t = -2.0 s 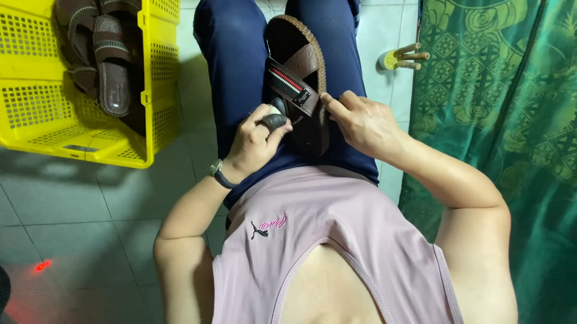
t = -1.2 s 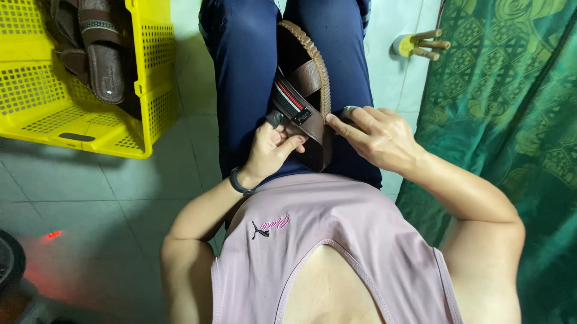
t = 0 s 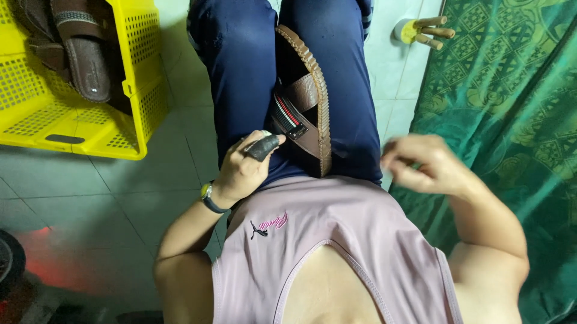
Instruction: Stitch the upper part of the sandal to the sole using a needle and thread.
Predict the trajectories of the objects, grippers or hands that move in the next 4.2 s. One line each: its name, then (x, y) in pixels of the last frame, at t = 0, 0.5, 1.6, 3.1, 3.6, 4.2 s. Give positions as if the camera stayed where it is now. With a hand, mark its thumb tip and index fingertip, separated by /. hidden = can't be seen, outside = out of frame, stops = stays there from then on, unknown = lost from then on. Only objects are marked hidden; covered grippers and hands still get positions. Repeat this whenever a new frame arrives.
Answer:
brown sandal with red-striped strap: (304, 101) (304, 101) (298, 88) stops
wooden-handled stitching awl: (408, 163) hidden (351, 125) (324, 123) (334, 118) hidden
thin stitching thread: (353, 144) (348, 114) (357, 87) (346, 87) (349, 78) (335, 119)
left hand: (278, 142)/(282, 144) (218, 122)/(191, 93) (305, 143)/(291, 137) (306, 135)/(283, 97) (292, 140)/(296, 134) (298, 128)/(294, 122)
right hand: (391, 158)/(388, 154) (508, 58)/(507, 28) (337, 121)/(330, 122) (328, 127)/(327, 116) (338, 123)/(324, 113) (382, 124)/(352, 107)

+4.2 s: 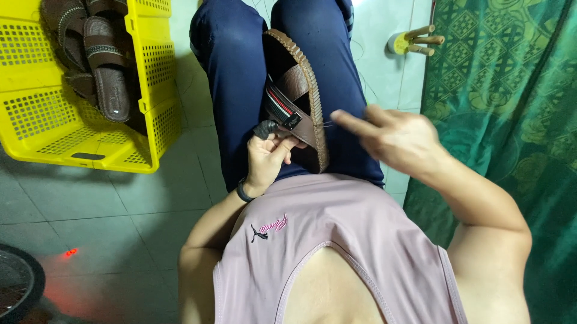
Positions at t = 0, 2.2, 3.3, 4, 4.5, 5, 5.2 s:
wooden-handled stitching awl: hidden (379, 122) (330, 123) (322, 124) (317, 130) stops
thin stitching thread: (330, 125) (336, 105) (250, 118) hidden hidden hidden hidden
left hand: (298, 137)/(294, 132) (271, 133)/(253, 129) (249, 119)/(234, 118) (318, 148)/(306, 102) (311, 147)/(298, 103) (283, 156)/(294, 153) (293, 141)/(296, 137)
right hand: (372, 126)/(342, 111) (361, 113)/(363, 88) (329, 128)/(316, 106) (340, 129)/(318, 116) (322, 134)/(317, 122) (321, 129)/(317, 120) (321, 127)/(318, 122)

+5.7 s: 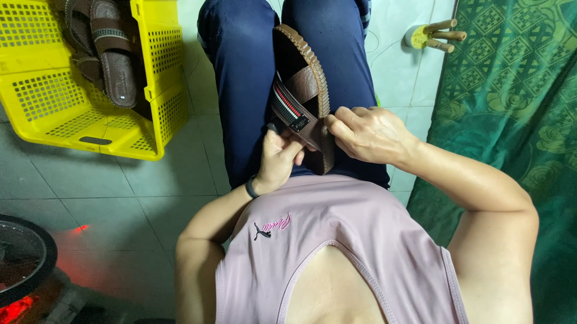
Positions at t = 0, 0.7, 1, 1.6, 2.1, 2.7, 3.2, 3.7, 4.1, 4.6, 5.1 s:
wooden-handled stitching awl: (330, 128) (342, 146) (347, 153) (409, 148) (542, 72) (456, 95) (414, 139) (450, 115) (357, 132) (440, 90) (348, 129)
thin stitching thread: hidden (349, 117) (351, 113) (341, 136) (351, 117) (349, 116) (349, 114) (346, 124) (339, 132) (361, 109) (293, 148)
left hand: (305, 138)/(303, 129) (311, 140)/(309, 136) (313, 154)/(312, 152) (302, 146)/(301, 145) (262, 137)/(263, 131) (264, 133)/(263, 128) (264, 133)/(263, 129) (264, 131)/(264, 128) (266, 132)/(265, 127) (179, 125)/(168, 116) (290, 159)/(288, 152)
right hand: (337, 131)/(327, 117) (414, 117)/(380, 103) (357, 157)/(330, 146) (378, 153)/(376, 157) (535, 67)/(535, 55) (442, 85)/(453, 91) (398, 133)/(398, 134) (445, 109)/(437, 100) (347, 126)/(341, 125) (424, 81)/(422, 77) (337, 135)/(334, 117)

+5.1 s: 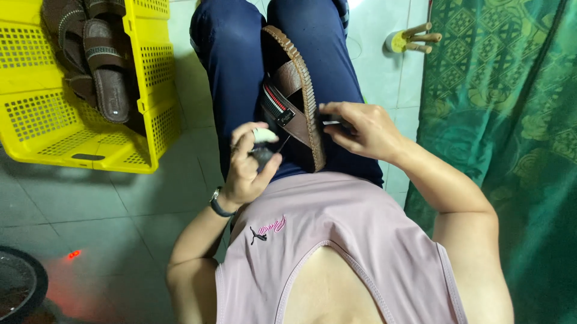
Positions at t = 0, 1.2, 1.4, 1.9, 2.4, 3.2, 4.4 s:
wooden-handled stitching awl: (335, 122) (328, 121) (327, 119) (325, 118) (335, 118) (343, 122) (326, 120)
thin stitching thread: (284, 144) (258, 121) hidden hidden hidden hidden hidden
left hand: (281, 154)/(279, 148) (249, 118)/(236, 119) (291, 140)/(256, 98) (323, 152)/(300, 84) (324, 153)/(303, 107) (321, 151)/(292, 119) (306, 151)/(298, 103)
right hand: (325, 128)/(322, 111) (333, 122)/(322, 114) (334, 122)/(319, 114) (344, 123)/(322, 113) (346, 121)/(339, 114) (331, 124)/(327, 121) (336, 127)/(312, 113)

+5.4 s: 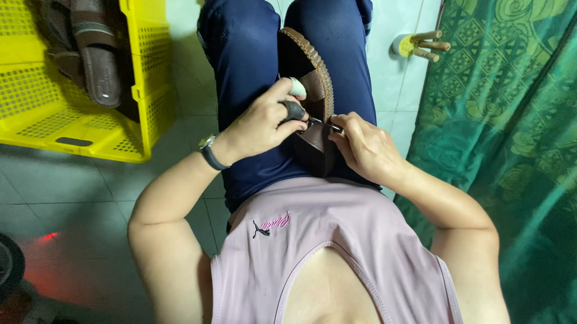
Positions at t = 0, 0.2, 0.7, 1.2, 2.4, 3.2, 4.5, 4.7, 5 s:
wooden-handled stitching awl: (334, 127) (333, 127) (330, 128) (327, 127) (364, 141) (358, 125) (338, 122) (349, 135) (393, 139)
thin stitching thread: (308, 121) (308, 120) (310, 123) (312, 123) (336, 135) (326, 123) (309, 116) (308, 115) (304, 107)
left hand: (307, 125)/(300, 114) (307, 122)/(290, 120) (310, 120)/(289, 125) (306, 120)/(314, 119) (283, 89)/(279, 64) (289, 163)/(292, 141) (284, 152)/(298, 123) (302, 158)/(301, 126) (290, 121)/(292, 103)
right hand: (332, 134)/(334, 119) (332, 133)/(333, 120) (325, 133)/(327, 120) (323, 134)/(323, 120) (345, 153)/(341, 134) (344, 130)/(333, 120) (321, 118)/(323, 115) (332, 140)/(331, 139) (400, 132)/(394, 131)

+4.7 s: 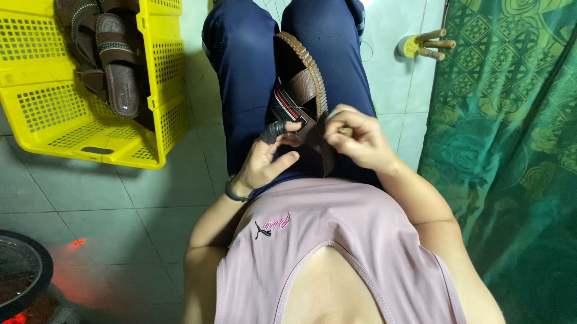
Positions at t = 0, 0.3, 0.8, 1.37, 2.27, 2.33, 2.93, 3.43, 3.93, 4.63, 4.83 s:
wooden-handled stitching awl: (343, 131) (388, 133) (376, 160) (485, 164) (346, 144) (342, 143) (363, 127) (340, 128) (339, 121) (326, 124) (330, 124)
thin stitching thread: (302, 112) (295, 104) (344, 146) (364, 140) (311, 116) (309, 117) (324, 127) (318, 125) (313, 123) (306, 123) (313, 123)
left hand: (298, 156)/(297, 125) (282, 117)/(283, 99) (296, 111)/(279, 115) (291, 107)/(269, 118) (272, 103)/(293, 110) (276, 93)/(302, 107) (321, 145)/(303, 137) (220, 126)/(195, 116) (316, 134)/(298, 122) (321, 135)/(311, 112) (316, 130)/(296, 122)
right hand: (327, 136)/(326, 136) (394, 125)/(389, 124) (356, 164)/(353, 161) (485, 145)/(487, 148) (338, 127)/(324, 115) (334, 126)/(318, 114) (332, 126)/(328, 95) (347, 130)/(334, 116) (349, 125)/(328, 114) (333, 126)/(327, 120) (330, 127)/(328, 119)

